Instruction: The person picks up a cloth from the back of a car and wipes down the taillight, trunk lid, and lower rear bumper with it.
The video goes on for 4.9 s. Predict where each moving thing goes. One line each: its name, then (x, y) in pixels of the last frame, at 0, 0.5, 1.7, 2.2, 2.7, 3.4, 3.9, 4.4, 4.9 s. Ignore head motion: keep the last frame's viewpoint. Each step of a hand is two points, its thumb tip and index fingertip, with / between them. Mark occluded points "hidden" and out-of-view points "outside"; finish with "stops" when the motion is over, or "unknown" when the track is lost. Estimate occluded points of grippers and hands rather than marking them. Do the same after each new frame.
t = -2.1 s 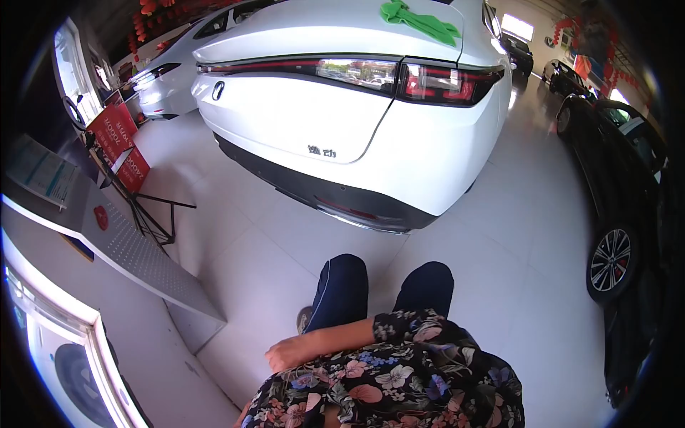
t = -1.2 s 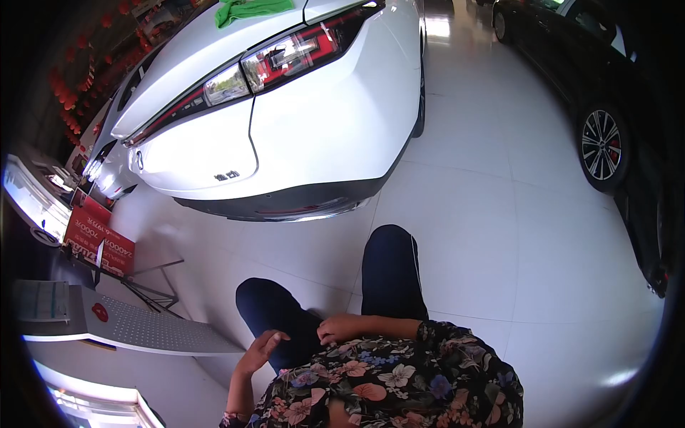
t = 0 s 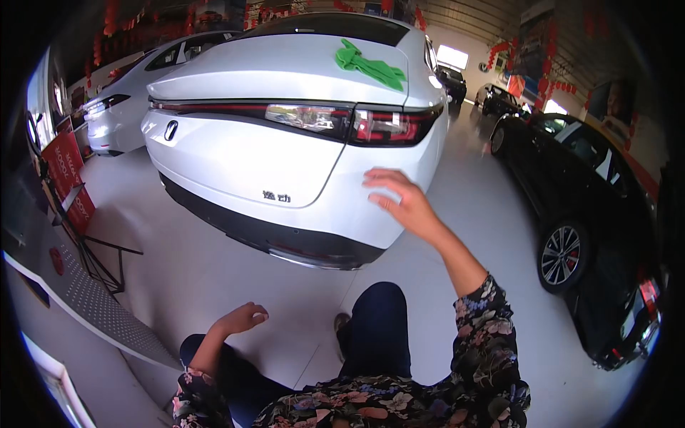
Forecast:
green cloth: (369, 65) (360, 61) (235, 294) (212, 297) (244, 296) (380, 230) (378, 183) (240, 145) (323, 127)
left hand: (268, 319)/(269, 317) (267, 309)/(262, 304) (254, 305)/(263, 303) (210, 281)/(215, 271) (235, 286)/(243, 279) (247, 281)/(257, 280) (254, 281)/(262, 286) (262, 281)/(266, 281) (256, 290)/(256, 291)
right hand: (373, 198)/(369, 184) (343, 58)/(353, 62) (214, 278)/(216, 278) (223, 319)/(217, 311) (230, 333)/(227, 330) (362, 235)/(369, 221) (347, 184)/(353, 169) (227, 158)/(227, 146) (324, 123)/(322, 112)

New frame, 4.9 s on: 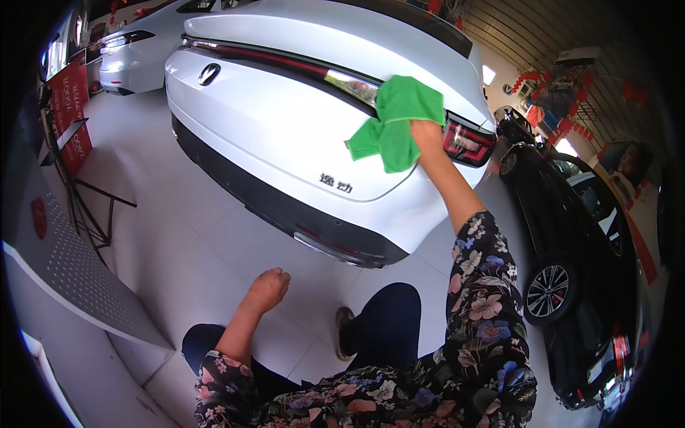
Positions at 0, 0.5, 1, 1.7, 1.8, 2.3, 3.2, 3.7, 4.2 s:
green cloth: (399, 120) (333, 133) (226, 112) (357, 205) (353, 205) (328, 250) (462, 215) (430, 172) (461, 160)
left hand: (285, 283)/(283, 283) (287, 286)/(288, 285) (276, 277)/(279, 275) (277, 293)/(273, 289) (277, 293)/(274, 288) (279, 291)/(279, 284) (281, 300)/(281, 293) (287, 301)/(285, 294) (275, 305)/(273, 298)
right hand: (405, 117)/(405, 105) (329, 127)/(329, 110) (230, 119)/(228, 96) (387, 194)/(373, 185) (379, 198)/(365, 188) (326, 247)/(339, 207) (472, 199)/(472, 195) (411, 170)/(418, 158) (474, 141)/(484, 136)

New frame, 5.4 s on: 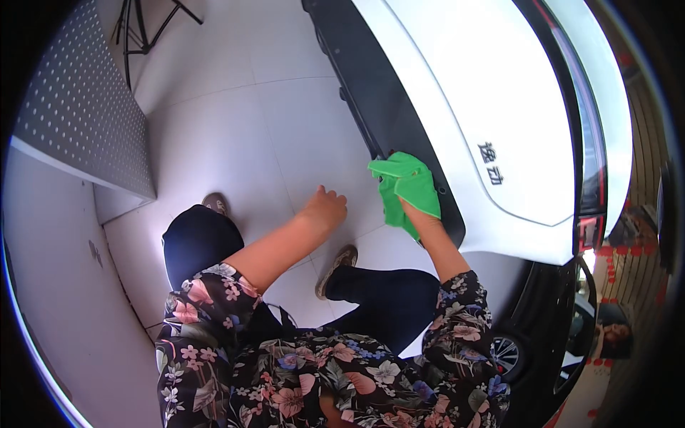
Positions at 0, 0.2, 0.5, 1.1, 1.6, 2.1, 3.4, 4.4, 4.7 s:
green cloth: (405, 189) (377, 140) (349, 74) (399, 190) (420, 200) (363, 87) (415, 175) (368, 140) (395, 204)
left hand: (327, 218)/(330, 215) (328, 219)/(333, 214) (327, 213)/(333, 204) (330, 206)/(338, 200) (329, 215)/(339, 206) (336, 211)/(339, 207) (327, 195)/(333, 191) (331, 195)/(337, 189) (327, 190)/(334, 187)
right hand: (398, 181)/(402, 172) (369, 129)/(374, 120) (343, 71)/(346, 61) (398, 185)/(400, 179) (418, 193)/(423, 185) (366, 72)/(379, 52) (410, 167)/(420, 148) (364, 129)/(366, 127) (395, 194)/(394, 187)

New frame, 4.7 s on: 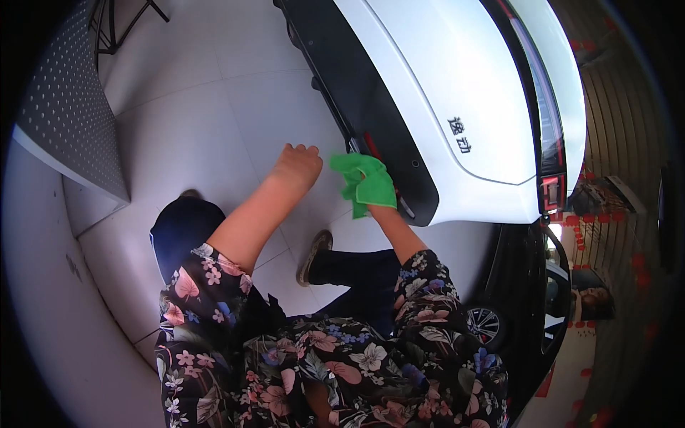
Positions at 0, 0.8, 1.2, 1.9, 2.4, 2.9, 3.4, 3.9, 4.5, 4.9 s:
green cloth: (365, 182) (345, 156) (337, 189) (371, 181) (336, 132) (304, 127) (294, 78) (288, 82) (280, 59) (304, 85)
left hand: (301, 171)/(307, 168) (305, 174)/(307, 165) (339, 178)/(335, 154) (324, 125)/(319, 118) (339, 120)/(335, 124) (297, 113)/(308, 119) (294, 63)/(291, 67) (292, 61)/(290, 65) (283, 45)/(280, 47) (304, 72)/(295, 74)
right hand: (364, 172)/(363, 166) (351, 155)/(352, 140) (354, 167)/(350, 156) (392, 189)/(388, 176) (354, 118)/(355, 101) (311, 146)/(329, 108) (306, 225)/(284, 200) (337, 231)/(313, 203) (338, 218)/(313, 191) (338, 218)/(312, 192)

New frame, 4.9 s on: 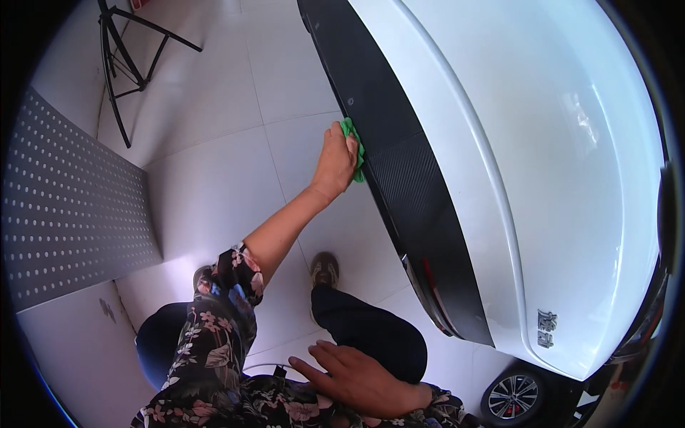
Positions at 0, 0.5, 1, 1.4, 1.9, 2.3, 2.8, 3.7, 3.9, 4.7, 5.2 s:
green cloth: (353, 150) (355, 165) (355, 148) (364, 164) (370, 185) (357, 164) (355, 155) (370, 202) (400, 260) (351, 136) (331, 92)
left hand: (351, 132)/(342, 131) (348, 143)/(345, 134) (351, 122)/(346, 122) (365, 159)/(360, 160) (369, 175)/(366, 173) (356, 144)/(354, 143) (354, 138)/(352, 136) (367, 178)/(365, 170) (395, 256)/(397, 244) (343, 104)/(340, 101) (327, 58)/(325, 61)
right hand: (324, 383)/(296, 356) (319, 388)/(292, 361) (319, 385)/(300, 357) (315, 396)/(300, 371) (321, 399)/(304, 376) (324, 398)/(310, 375) (327, 397)/(312, 376) (321, 400)/(311, 379) (321, 398)/(308, 376) (313, 383)/(308, 358) (313, 365)/(311, 338)

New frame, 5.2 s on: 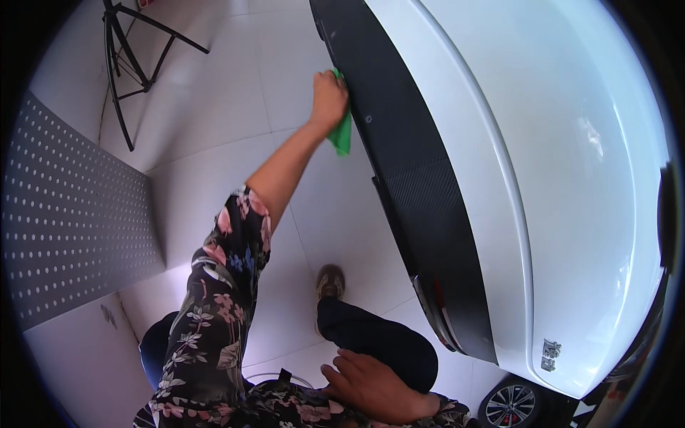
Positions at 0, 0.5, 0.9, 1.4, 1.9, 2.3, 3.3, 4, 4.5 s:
green cloth: (341, 116) (343, 133) (352, 136) (336, 85) (344, 103) (355, 144) (388, 397) outside outside
left hand: (339, 79)/(337, 82) (346, 91)/(343, 93) (348, 101)/(342, 102) (335, 67)/(330, 68) (338, 81)/(337, 83) (349, 111)/(348, 108) (372, 393)/(392, 377) outside outside
right hand: (332, 393)/(330, 368) (327, 385)/(326, 359) (326, 382)/(326, 358) (333, 376)/(334, 350) (321, 385)/(320, 361) (316, 391)/(316, 368) (308, 395)/(312, 385) outside outside

